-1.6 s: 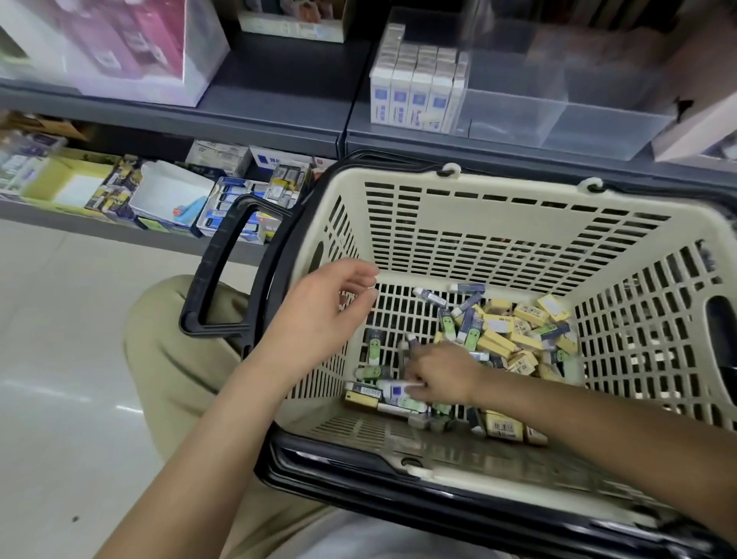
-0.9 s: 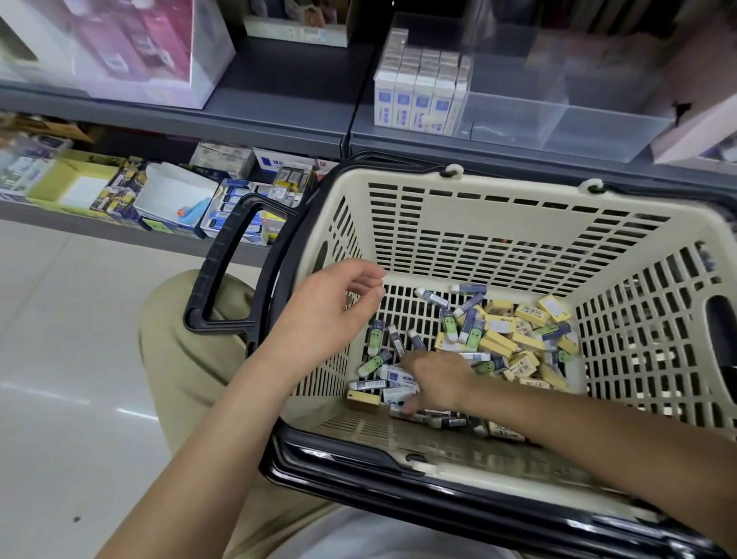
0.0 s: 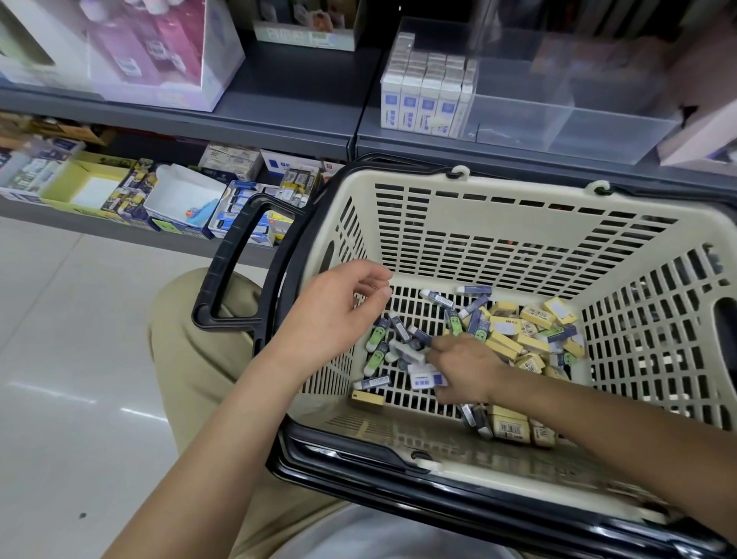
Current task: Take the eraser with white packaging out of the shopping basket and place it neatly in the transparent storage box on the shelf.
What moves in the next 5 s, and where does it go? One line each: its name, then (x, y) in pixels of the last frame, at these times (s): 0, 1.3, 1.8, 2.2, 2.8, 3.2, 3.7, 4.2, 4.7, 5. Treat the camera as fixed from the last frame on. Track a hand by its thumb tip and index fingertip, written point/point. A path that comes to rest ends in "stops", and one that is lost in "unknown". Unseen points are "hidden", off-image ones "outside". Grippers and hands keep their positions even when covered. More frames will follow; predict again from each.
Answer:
white eraser with blue label: hidden hidden hidden hidden hidden (484, 339) (479, 323) (473, 303) (471, 287) (472, 287)
white eraser with blue label: (426, 376) (409, 319) (377, 284) (376, 290) (462, 260) (458, 259) (463, 289) (465, 291) (465, 276) (467, 276)
white eraser with blue label: (419, 369) (392, 323) (359, 271) (360, 275) (448, 245) (448, 245) (453, 272) (456, 287) (455, 271) (457, 271)
white eraser with blue label: hidden hidden (365, 258) (366, 264) (458, 238) (456, 239) (457, 265) (457, 276) (459, 261) (461, 263)
left hand: (386, 288)/(392, 275) (433, 291)/(435, 319) (391, 278)/(393, 277) (396, 295)/(390, 281) (479, 272)/(475, 256) (477, 268)/(472, 257) (478, 299)/(471, 282) (497, 304)/(482, 293) (492, 289)/(476, 274) (492, 292)/(479, 277)
right hand: (434, 391)/(431, 370) (411, 330)/(399, 286) (386, 380)/(381, 368) (460, 339)/(463, 333) (510, 333)/(507, 313) (507, 355)/(481, 343) (492, 352)/(492, 344) (488, 315)/(477, 312) (546, 363)/(519, 346) (580, 331)/(557, 308)

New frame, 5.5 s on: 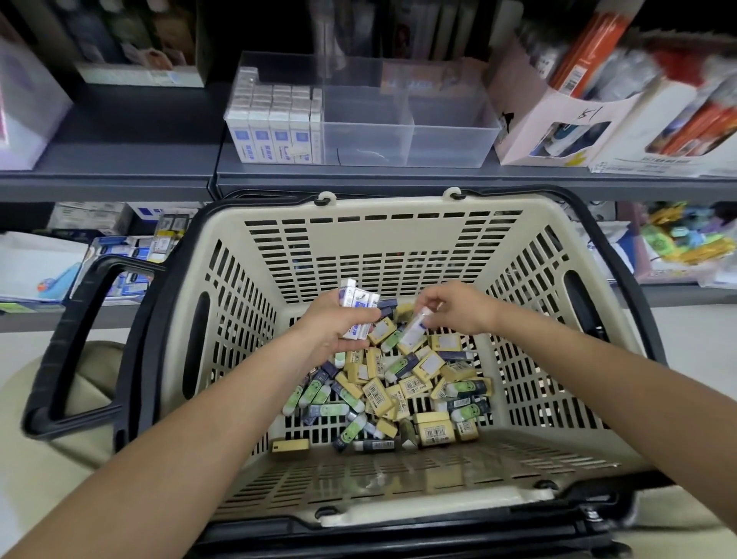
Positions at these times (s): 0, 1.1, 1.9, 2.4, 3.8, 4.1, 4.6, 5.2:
white eraser with blue label: (415, 328) (378, 331) (367, 310) (367, 322) (317, 303) (312, 291) (322, 259) (316, 151)
white eraser with blue label: (363, 311) (388, 308) (381, 302) (384, 312) (334, 292) (329, 280) (338, 246) (280, 166)
white eraser with blue label: (356, 300) (379, 300) (369, 286) (371, 295) (320, 269) (314, 257) (320, 223) (275, 154)
white eraser with blue label: (347, 296) (368, 297) (349, 307) hidden hidden hidden hidden hidden
white eraser with blue label: (350, 288) (367, 290) (356, 276) (357, 285) (304, 261) (297, 251) (303, 219) (260, 151)
left hand: (383, 314)/(372, 301) (401, 324)/(394, 305) (375, 295)/(383, 294) (388, 303)/(385, 303) (339, 280)/(334, 272) (335, 269)/(330, 263) (344, 230)/(341, 226) (312, 157)/(316, 155)
right hand: (421, 321)/(416, 315) (473, 377)/(480, 373) (433, 430)/(456, 403) (425, 395)/(451, 382) (384, 401)/(379, 380) (413, 370)/(403, 343) (335, 214)/(331, 215) (328, 124)/(322, 123)

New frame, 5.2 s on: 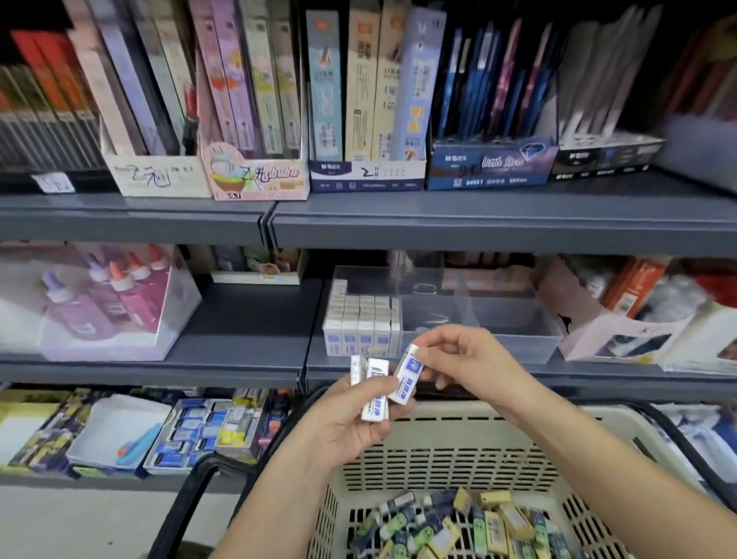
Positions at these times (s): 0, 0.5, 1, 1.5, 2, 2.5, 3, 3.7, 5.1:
white eraser with blue label: (407, 375) (359, 268) (341, 285) (335, 282) stops
white eraser with blue label: (375, 388) (326, 336) (329, 338) (326, 342) (334, 333) (346, 272) (338, 277) stops
white eraser with blue label: (368, 371) (314, 328) (316, 332) (311, 325) (317, 336) (318, 336) (320, 331) (338, 330) (341, 263)
white eraser with blue label: hidden hidden hidden hidden hidden (311, 328) (310, 323) (323, 330) (309, 343)
white eraser with blue label: (356, 369) (305, 333) (306, 334) (300, 331) (294, 332) (300, 331) (302, 333) (302, 336) (287, 339)
left hand: (402, 378)/(401, 370) (338, 328)/(325, 318) (339, 328)/(327, 325) (315, 312)/(340, 322) (314, 317)/(331, 323) (318, 319)/(320, 318) (322, 317)/(325, 319) (326, 329)/(333, 325) (309, 330)/(319, 326)
right hand: (414, 349)/(410, 348) (372, 262)/(377, 271) (341, 272)/(340, 273) (315, 317)/(307, 313) (335, 305)/(336, 303) (347, 256)/(354, 263) (335, 271)/(332, 271) (346, 312)/(342, 309) (341, 248)/(353, 257)

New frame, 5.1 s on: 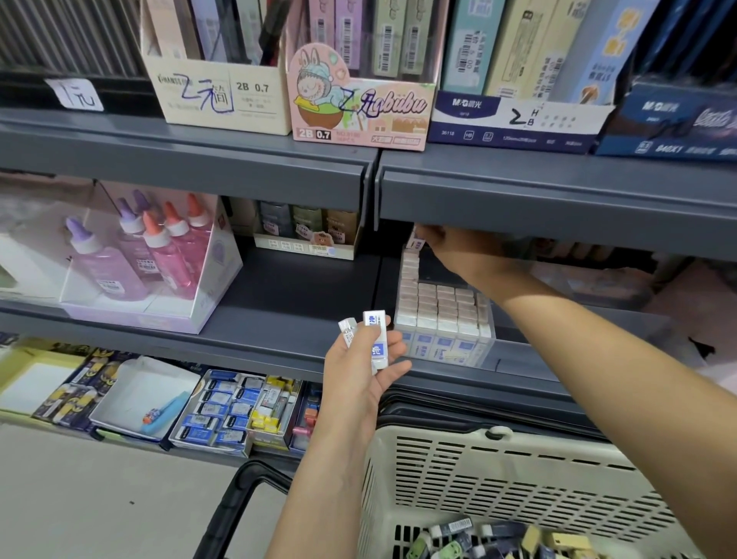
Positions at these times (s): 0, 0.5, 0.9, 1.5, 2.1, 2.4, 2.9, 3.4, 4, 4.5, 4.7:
white eraser with blue label: (375, 339) (375, 339) (378, 338) (401, 337) (415, 332) (444, 256) (425, 285) stops
white eraser with blue label: (349, 331) (349, 330) (351, 331) (370, 339) (368, 335) (378, 343) (393, 319) (413, 316) (427, 276) stops
left hand: (377, 323)/(389, 319) (377, 324)/(388, 320) (381, 324)/(392, 320) (399, 327)/(422, 327) (406, 315)/(413, 326) (374, 317)/(400, 321) (389, 328)/(400, 304) (394, 320)/(409, 309) (403, 333)/(395, 306) (453, 364)/(458, 349) (546, 477)/(562, 475)
right hand: (418, 224)/(431, 236) (415, 229)/(422, 241) (422, 247)/(412, 248) (396, 305)/(397, 308) (410, 337)/(397, 308) (448, 252)/(454, 260) (434, 275)/(427, 284) (417, 289)/(412, 289) (432, 267)/(423, 274) (496, 312)/(482, 294) (593, 461)/(583, 455)

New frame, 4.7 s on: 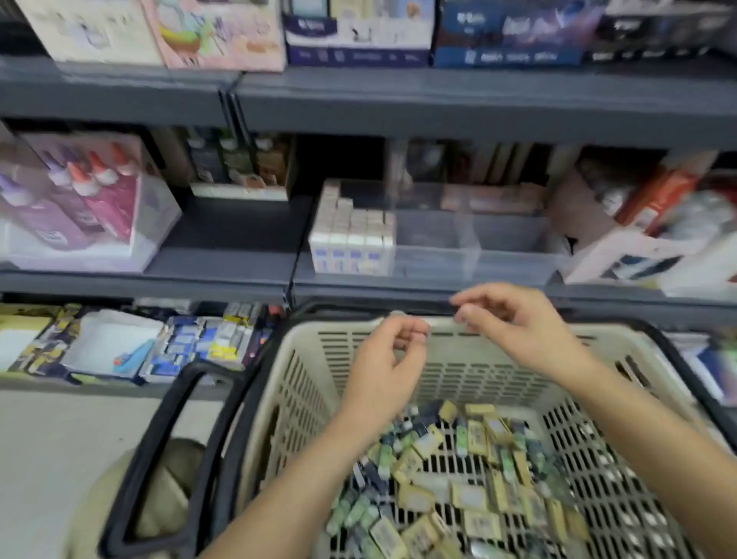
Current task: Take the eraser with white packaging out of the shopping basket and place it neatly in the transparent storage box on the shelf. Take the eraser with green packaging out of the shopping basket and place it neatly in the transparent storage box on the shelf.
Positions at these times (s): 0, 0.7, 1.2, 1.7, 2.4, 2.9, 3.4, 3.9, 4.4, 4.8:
green and navy eraser: hidden hidden hidden hidden hidden (428, 514) (431, 500) (418, 430) (418, 433) (436, 403)
green and navy eraser: hidden hidden hidden hidden hidden (416, 475) (417, 457) (418, 436) (419, 413) (433, 360)
green and navy eraser: hidden hidden hidden hidden hidden hidden hidden hidden (410, 419) (421, 372)
green and navy eraser: hidden hidden hidden (347, 443) (349, 433) (357, 436) (370, 447) (399, 421) (403, 398) (406, 374)
left hand: (426, 343)/(434, 337) (399, 425)/(407, 425) (379, 422)/(380, 431) (353, 418)/(355, 416) (361, 411)/(363, 410) (368, 415)/(374, 416) (388, 432)/(390, 432) (398, 396)/(430, 423) (426, 383)/(447, 410) (450, 373)/(447, 370)
right hand: (458, 325)/(448, 320) (430, 492)/(429, 471) (394, 442)/(395, 438) (368, 487)/(361, 463) outside/(336, 531) (428, 539)/(409, 494) (423, 520)/(416, 498) (396, 440)/(407, 427) (403, 446)/(411, 375) (432, 416)/(448, 389)

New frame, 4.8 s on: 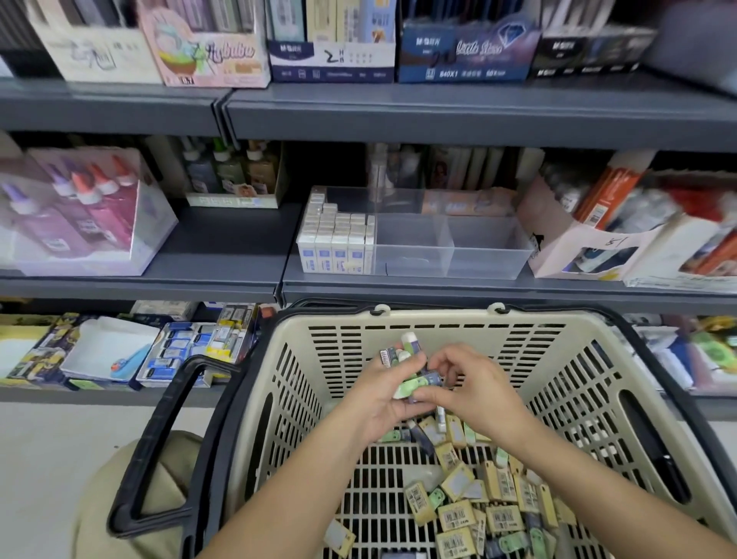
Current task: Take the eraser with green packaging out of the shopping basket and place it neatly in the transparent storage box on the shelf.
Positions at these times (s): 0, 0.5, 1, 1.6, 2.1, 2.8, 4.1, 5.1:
green and navy eraser: (415, 385) (441, 301) (400, 219) (377, 250) stops
green and navy eraser: (411, 346) (388, 287) (354, 249) (365, 251) (398, 201) (382, 238) hidden (385, 246)
green and navy eraser: (401, 357) (377, 298) (348, 260) (353, 262) (354, 259) (361, 256) (360, 251) (384, 234)
green and navy eraser: (387, 360) (363, 298) (337, 260) (340, 262) (341, 261) (343, 261) (343, 260) (352, 246)
left hand: (427, 357)/(425, 355) (401, 300)/(390, 279) (366, 256)/(353, 235) (371, 262)/(362, 253) (367, 255)/(359, 249) (374, 262)/(365, 251) (364, 257)/(364, 253) (353, 249)/(351, 238)
right hand: (410, 396)/(425, 370) (436, 320)/(439, 305) (392, 228)/(393, 216) (379, 244)/(366, 226) (397, 192)/(388, 183) (378, 223)/(374, 226) (366, 232)/(361, 232) (389, 223)/(382, 227)

